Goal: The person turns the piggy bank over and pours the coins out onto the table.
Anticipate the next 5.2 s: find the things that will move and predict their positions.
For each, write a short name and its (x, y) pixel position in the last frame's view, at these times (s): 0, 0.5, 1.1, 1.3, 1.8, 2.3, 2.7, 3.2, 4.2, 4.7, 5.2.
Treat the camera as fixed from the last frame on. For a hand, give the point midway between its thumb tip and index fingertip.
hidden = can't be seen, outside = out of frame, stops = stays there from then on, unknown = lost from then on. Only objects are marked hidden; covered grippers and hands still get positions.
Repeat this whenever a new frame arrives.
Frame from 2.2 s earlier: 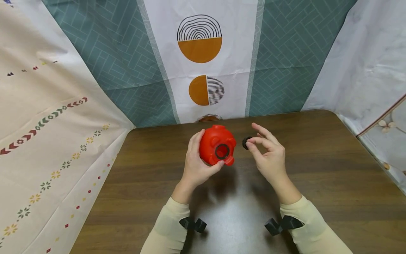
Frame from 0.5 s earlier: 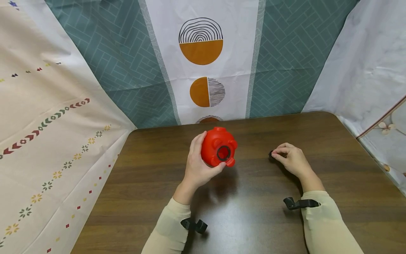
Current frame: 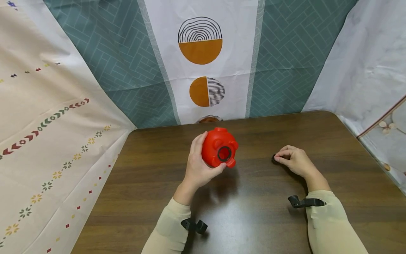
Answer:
red piggy bank: (219, 147) (220, 148) (221, 148) (223, 149) (228, 152) (233, 155) (234, 152) (228, 154) (231, 152) (229, 153) (227, 153)
right hand: (273, 159) (274, 159) (264, 142) (251, 146) (243, 144) (235, 149) (235, 147) (228, 157) (236, 147) (233, 151) (230, 150)

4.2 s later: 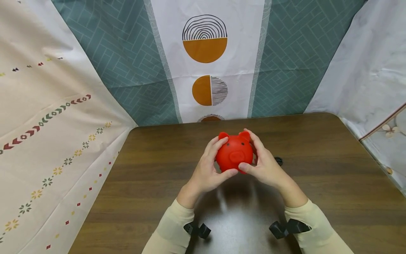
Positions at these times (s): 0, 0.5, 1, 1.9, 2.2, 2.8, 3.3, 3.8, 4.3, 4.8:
red piggy bank: (235, 152) (233, 153) (230, 153) (229, 150) (230, 143) (229, 149) (229, 150) (229, 142) (230, 149) (229, 148)
left hand: (231, 155) (225, 151) stops
right hand: (240, 147) (237, 151) stops

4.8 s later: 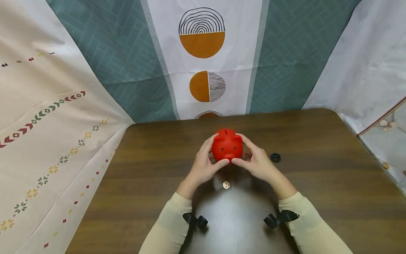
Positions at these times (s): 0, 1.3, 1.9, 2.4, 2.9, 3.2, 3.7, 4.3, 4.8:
red piggy bank: (227, 145) (227, 137) (227, 147) (226, 146) (226, 137) (228, 143) (226, 135) (226, 140) (227, 144)

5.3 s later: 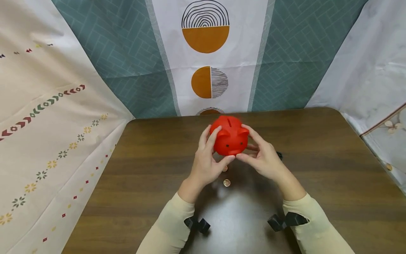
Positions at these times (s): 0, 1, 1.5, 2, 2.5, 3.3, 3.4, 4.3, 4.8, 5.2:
red piggy bank: (229, 135) (228, 143) (227, 136) (227, 141) (230, 146) stops

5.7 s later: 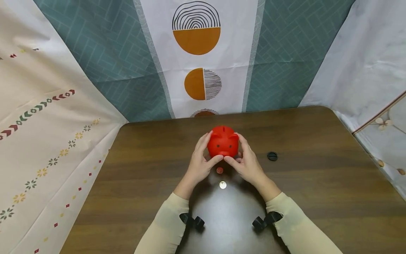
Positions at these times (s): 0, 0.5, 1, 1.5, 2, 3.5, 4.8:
red piggy bank: (223, 143) (225, 135) (225, 142) (226, 143) (226, 135) (226, 134) (225, 141)

